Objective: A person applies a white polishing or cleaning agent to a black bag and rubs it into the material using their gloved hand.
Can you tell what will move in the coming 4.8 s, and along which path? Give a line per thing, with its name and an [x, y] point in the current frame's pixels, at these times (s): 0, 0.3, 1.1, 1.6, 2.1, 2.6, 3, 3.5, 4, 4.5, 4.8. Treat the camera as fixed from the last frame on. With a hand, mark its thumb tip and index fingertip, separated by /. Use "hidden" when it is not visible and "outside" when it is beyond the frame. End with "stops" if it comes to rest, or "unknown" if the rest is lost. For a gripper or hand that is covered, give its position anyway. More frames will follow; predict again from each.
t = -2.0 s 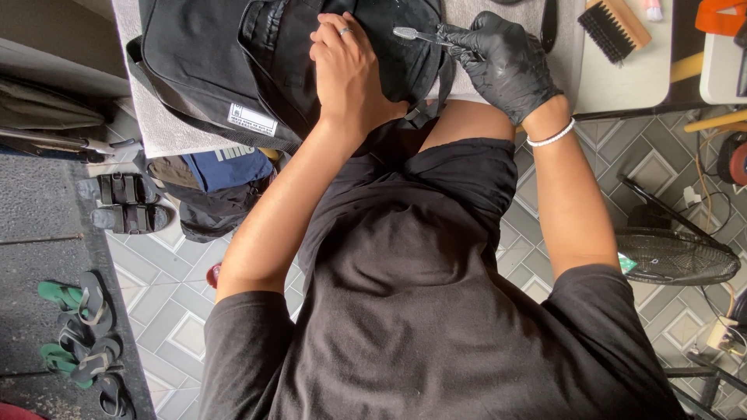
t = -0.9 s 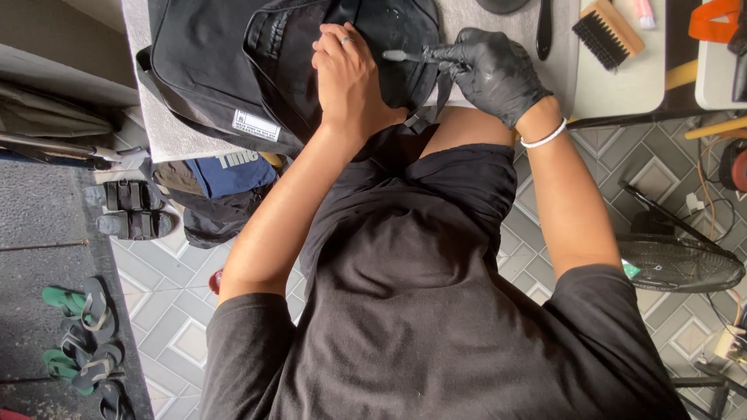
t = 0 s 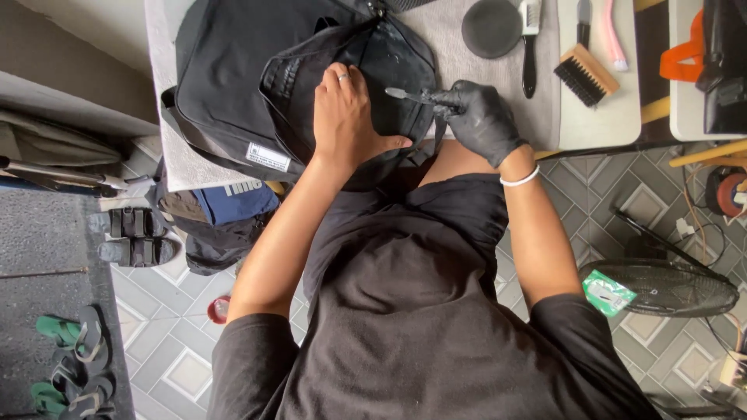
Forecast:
black fabric bag: [301, 84] [299, 77] [306, 80] [305, 77] [303, 79] [303, 77] [301, 68] [304, 73] stops
clear toothbrush: [420, 98] [408, 62] [405, 48] [395, 73] [402, 82] [410, 59] [412, 48] [414, 59] [416, 73] [400, 47] [399, 60]
left hand: [411, 145]/[344, 71] [372, 100]/[345, 47] [327, 91]/[333, 71] [327, 88]/[328, 80] [326, 92]/[326, 80] [329, 89]/[327, 78] [327, 82]/[326, 71] [329, 84]/[327, 79] stops
right hand: [440, 109]/[435, 103] [440, 75]/[415, 56] [422, 68]/[417, 67] [413, 87]/[410, 75] [404, 95]/[400, 81] [431, 81]/[424, 68] [431, 66]/[429, 54] [440, 80]/[430, 69] [437, 88]/[431, 81] [419, 57]/[410, 48] [411, 72]/[405, 64]

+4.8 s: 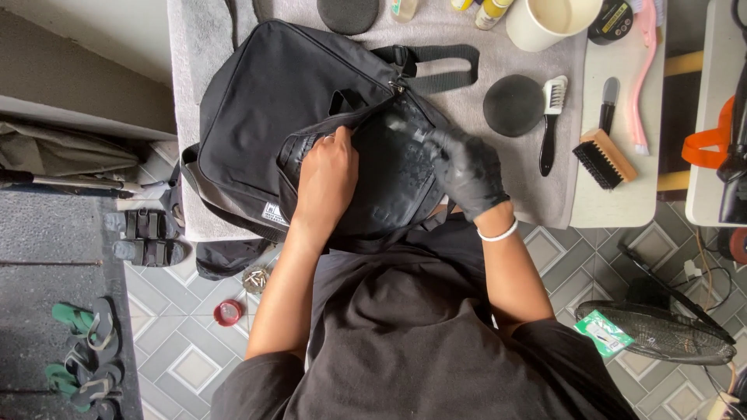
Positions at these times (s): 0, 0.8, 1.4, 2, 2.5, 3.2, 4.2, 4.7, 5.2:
black fabric bag: [320, 138] [319, 133] [323, 132] [320, 134] [330, 137] [346, 144] [336, 143] [335, 144] [324, 137]
clear toothbrush: [418, 135] [434, 172] [433, 173] [416, 120] [432, 167] [579, 10] [594, 0] stops
round black sponge pad: [514, 105] [514, 105] [514, 105] [514, 105] [514, 105] [514, 105] [514, 105] [519, 104] [458, 128]
left hand: [346, 148]/[343, 145] [346, 146]/[343, 144] [347, 145]/[344, 142] [345, 141]/[344, 139] [345, 139]/[348, 134] [354, 141]/[359, 136] [348, 143]/[351, 138] stops
right hand: [429, 149]/[424, 140] [456, 178]/[451, 172] [450, 179]/[445, 177] [431, 141]/[425, 135] [453, 182]/[450, 172] [658, 28]/[645, 16] [558, 129]/[571, 107] [531, 121]/[568, 79] [456, 137]/[450, 116]

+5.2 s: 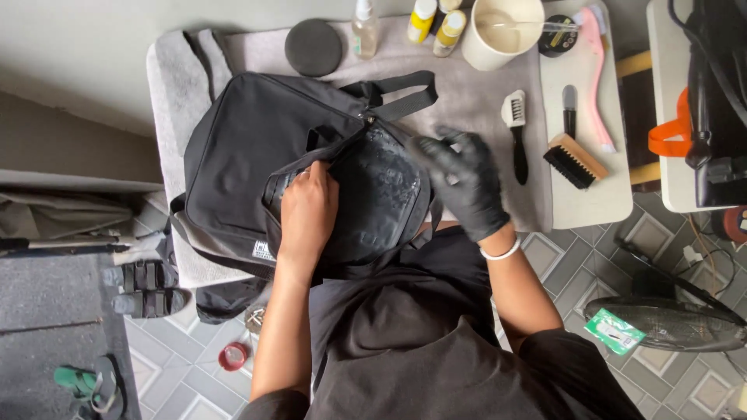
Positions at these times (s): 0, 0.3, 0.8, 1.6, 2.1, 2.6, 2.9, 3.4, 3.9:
black fabric bag: [303, 175] [298, 175] [301, 172] [304, 178] [307, 188] stops
round black sponge pad: [430, 152] [389, 142] [379, 194] [379, 148] [400, 178] [378, 230] [403, 197] [375, 162] [381, 219]
left hand: [327, 178]/[325, 174] [328, 180]/[325, 177] [326, 180]/[325, 173] [328, 184]/[328, 185] [327, 188]/[336, 187] [327, 194]/[336, 187] [325, 194]/[336, 189] [325, 192]/[334, 193] [322, 188]/[330, 193]
right hand: [426, 161]/[418, 143] [374, 155]/[367, 142] [365, 209]/[358, 207] [374, 171]/[364, 146] [383, 204]/[383, 174] [375, 246]/[353, 235] [406, 268]/[387, 251] [374, 188]/[357, 163] [381, 248]/[363, 230]

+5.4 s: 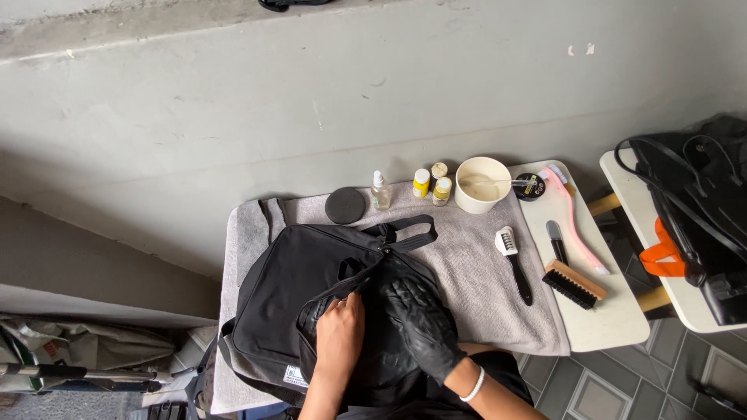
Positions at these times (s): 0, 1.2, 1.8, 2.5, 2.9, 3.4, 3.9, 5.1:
round black sponge pad: [403, 295] [419, 306] [385, 301] [409, 328] [399, 296] [387, 330] [413, 312] [399, 325]
right hand: [398, 320]/[387, 293] [417, 327]/[415, 301] [370, 324]/[362, 304] [411, 349]/[392, 327] [395, 322]/[384, 296] [379, 355]/[367, 346] [415, 334]/[399, 316] [401, 343]/[388, 327]

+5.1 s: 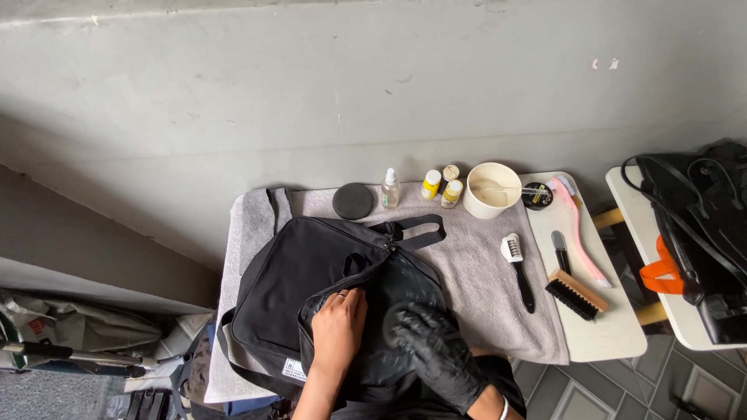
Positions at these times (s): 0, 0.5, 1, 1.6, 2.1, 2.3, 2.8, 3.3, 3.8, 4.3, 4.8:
round black sponge pad: [404, 323] [391, 347] [412, 303] [418, 322] [391, 331] [406, 318] [390, 338] [386, 330] [404, 300] [408, 323] [395, 323]
right hand: [405, 342]/[393, 325] [387, 365]/[368, 350] [408, 330]/[399, 307] [418, 343]/[405, 328] [386, 355]/[371, 339] [405, 338]/[395, 321] [385, 356]/[373, 340] [377, 351]/[368, 335] [397, 326]/[391, 306] [400, 343]/[398, 324] [388, 341]/[382, 318]

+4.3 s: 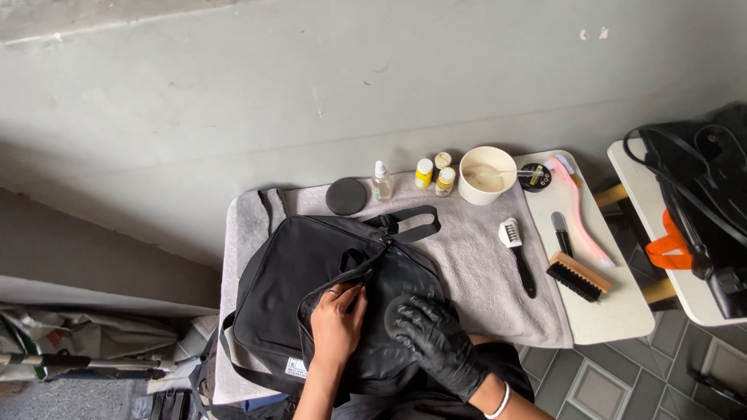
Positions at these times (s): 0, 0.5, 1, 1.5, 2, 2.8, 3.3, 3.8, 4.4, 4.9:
round black sponge pad: [405, 316] [392, 317] [388, 321] [396, 304] [407, 300] [398, 310] [407, 292] [408, 314] [400, 318] [391, 331]
right hand: [398, 336]/[395, 317] [386, 335]/[378, 312] [378, 336]/[372, 313] [387, 329]/[380, 298] [400, 321]/[389, 298] [396, 330]/[378, 315] [407, 308]/[387, 297] [402, 331]/[386, 323] [393, 332]/[379, 322] [380, 347]/[372, 337]

